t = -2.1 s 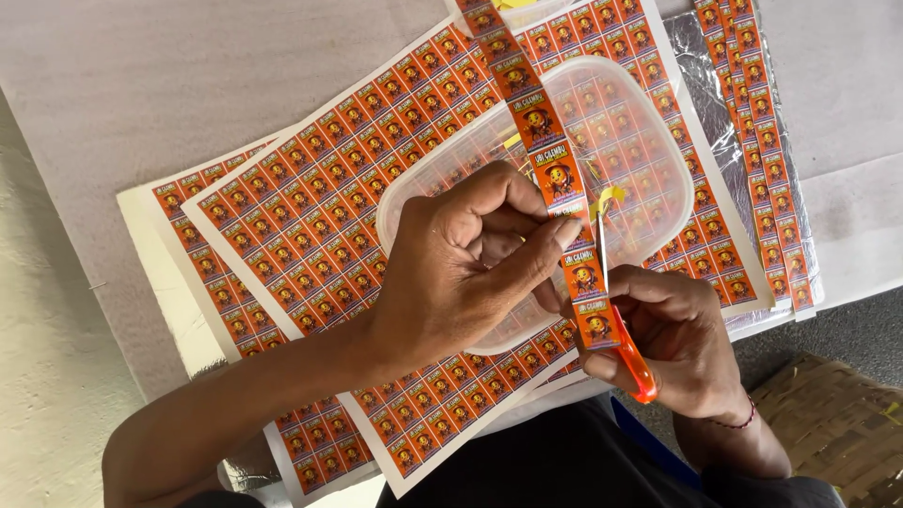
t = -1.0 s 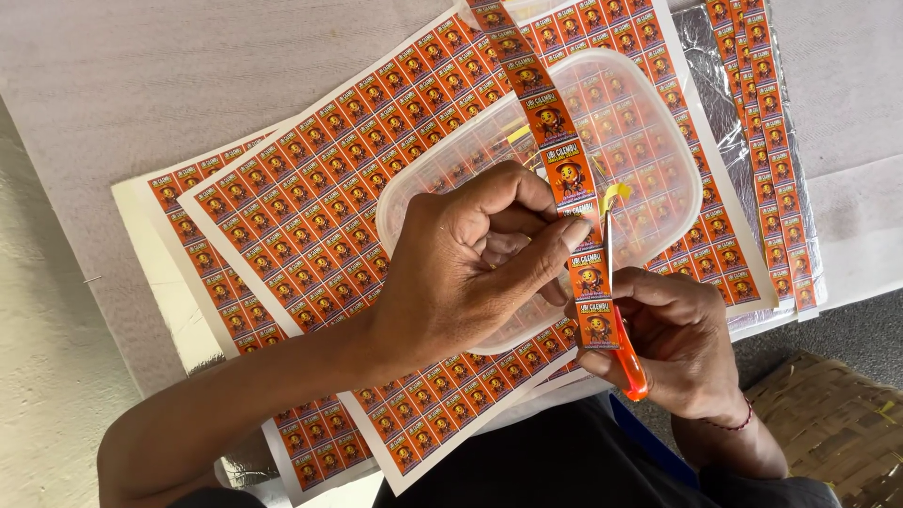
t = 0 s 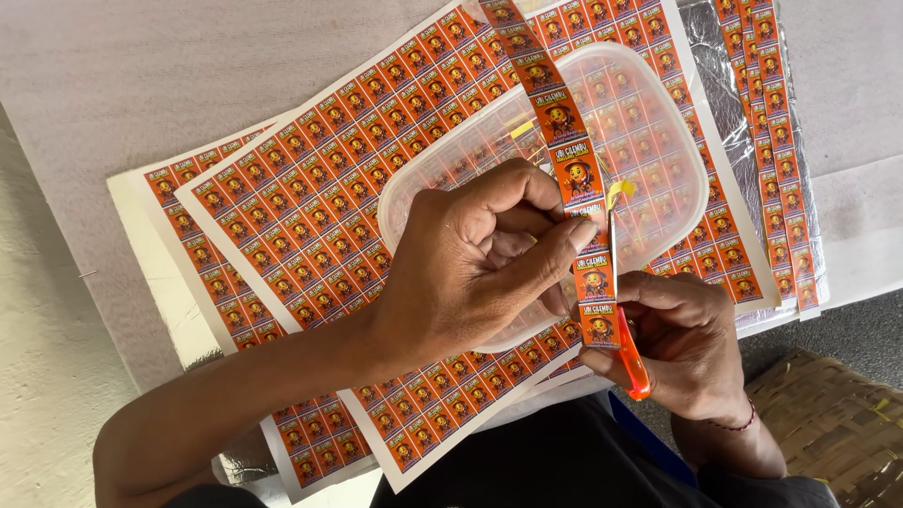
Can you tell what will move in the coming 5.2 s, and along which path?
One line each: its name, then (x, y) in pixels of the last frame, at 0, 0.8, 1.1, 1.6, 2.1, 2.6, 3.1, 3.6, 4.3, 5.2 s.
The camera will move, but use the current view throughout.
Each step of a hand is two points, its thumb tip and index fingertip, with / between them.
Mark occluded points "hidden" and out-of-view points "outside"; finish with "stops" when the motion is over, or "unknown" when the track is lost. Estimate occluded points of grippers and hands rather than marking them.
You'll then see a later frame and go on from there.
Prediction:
strip of orange stickers: (578, 176) (575, 179) (577, 179) (584, 183) (577, 185) (586, 200) stops
left hand: (591, 239)/(550, 240) (588, 233)/(547, 243) (589, 233)/(548, 243) (601, 256)/(574, 222) (582, 217)/(563, 223) (598, 250)/(560, 263) stops

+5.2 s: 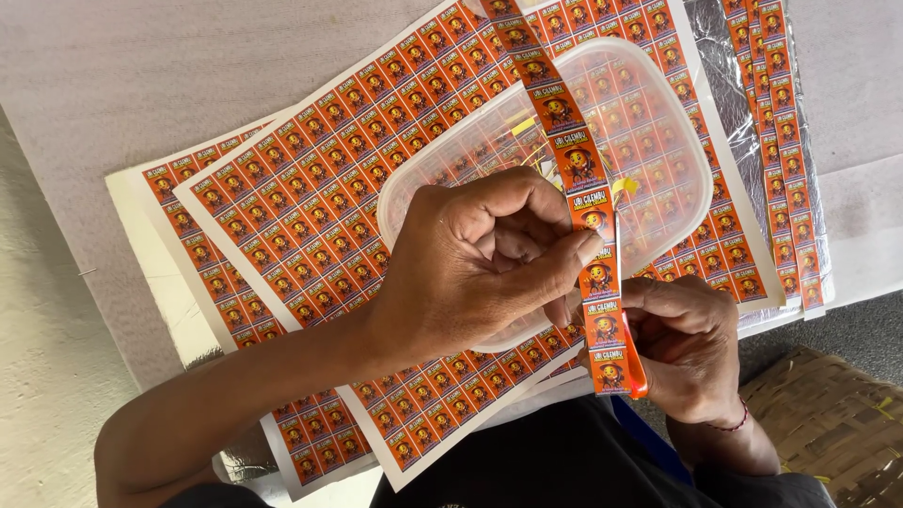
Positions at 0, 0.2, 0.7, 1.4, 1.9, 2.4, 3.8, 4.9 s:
left hand: (597, 248)/(565, 261) (601, 250)/(566, 257) (571, 205)/(564, 238) (591, 236)/(552, 268) (589, 231)/(546, 264) (593, 249)/(558, 271) (597, 246)/(568, 268) (595, 246)/(561, 267)
right hand: (582, 359)/(577, 308) (592, 351)/(584, 304) (581, 369)/(582, 324) (588, 364)/(577, 317) (591, 365)/(573, 316) (587, 363)/(578, 311) (600, 361)/(575, 311) (590, 352)/(575, 309)

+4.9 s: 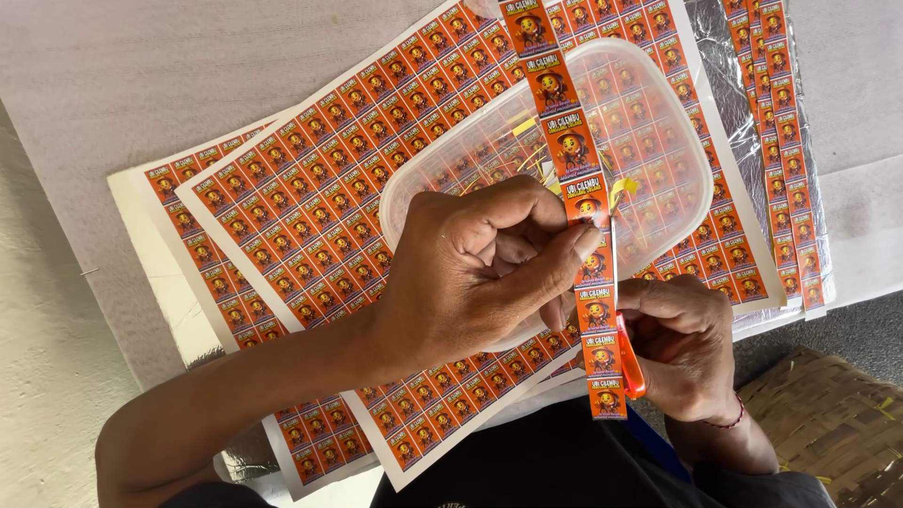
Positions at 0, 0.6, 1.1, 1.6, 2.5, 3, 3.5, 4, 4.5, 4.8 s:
strip of orange stickers: (588, 210) (594, 248) (591, 212) (592, 223) (588, 224) stops
orange-handled scissors: (619, 313) (620, 321) (626, 343) (621, 316) (619, 314) (617, 313) (617, 313) (615, 311) (611, 312) (615, 324)
left hand: (597, 245)/(563, 267) (587, 227)/(571, 248) (594, 235)/(553, 243) (598, 255)/(558, 267) (599, 250)/(557, 266) (599, 253)/(556, 265) (595, 253)/(557, 265) (596, 253)/(558, 262) (612, 277)/(596, 226) (583, 222)/(559, 240)
right hand: (591, 351)/(577, 308) (595, 363)/(579, 314) (577, 367)/(569, 315) (591, 351)/(574, 317) (587, 350)/(575, 313) (591, 348)/(577, 313) (588, 349)/(575, 312) (583, 346)/(574, 312) (584, 353)/(577, 316) (582, 361)/(570, 315)

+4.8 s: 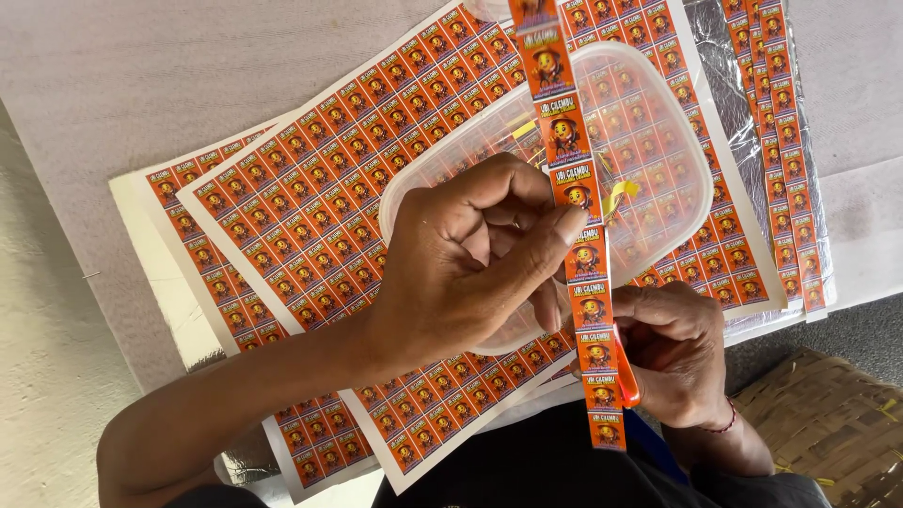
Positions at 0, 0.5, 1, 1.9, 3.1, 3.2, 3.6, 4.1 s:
strip of orange stickers: (584, 233) (593, 249) (594, 250) (592, 246) (590, 241) (591, 241) (593, 239) (577, 245)
left hand: (582, 227)/(558, 245) (597, 254)/(556, 275) (596, 256)/(556, 274) (594, 253)/(559, 271) (595, 254)/(558, 269) (596, 252)/(558, 268) (612, 281)/(585, 250) (580, 227)/(541, 256)

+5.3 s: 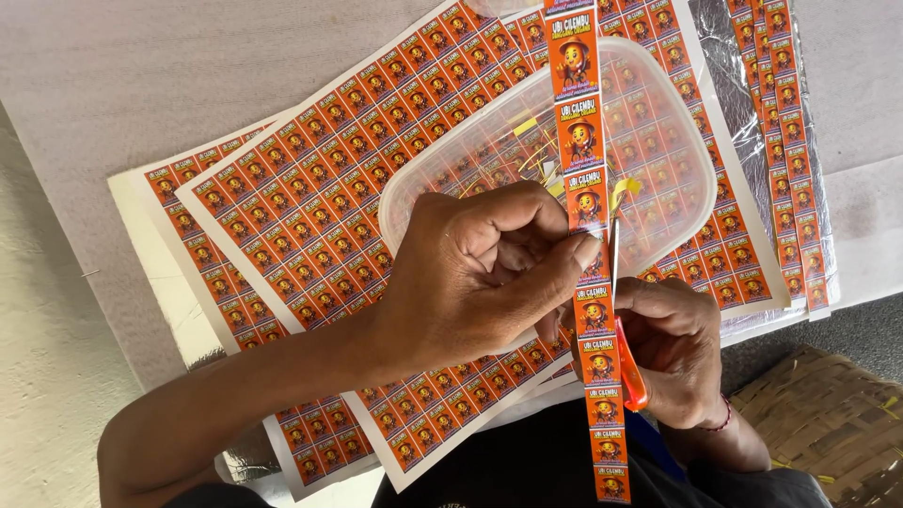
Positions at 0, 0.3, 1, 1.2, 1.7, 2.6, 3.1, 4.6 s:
left hand: (597, 253)/(570, 275) (599, 250)/(567, 275) (596, 252)/(565, 276) (596, 252)/(565, 276) (595, 253)/(574, 269) (579, 224)/(540, 257) (592, 238)/(541, 269) (596, 246)/(556, 274)
right hand: (596, 369)/(572, 318) (589, 362)/(573, 319) (583, 358)/(570, 317) (582, 353)/(569, 311) (581, 358)/(570, 320) (580, 369)/(567, 324) (574, 368)/(568, 332) (580, 356)/(559, 323)

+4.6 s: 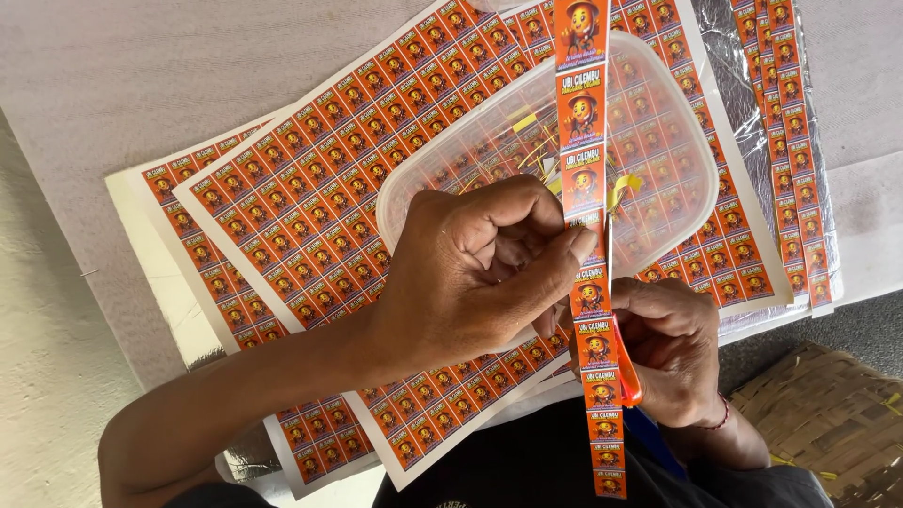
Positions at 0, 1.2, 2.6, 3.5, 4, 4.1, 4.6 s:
strip of orange stickers: (588, 260) (589, 257) (583, 262) (594, 279) (594, 275) stops

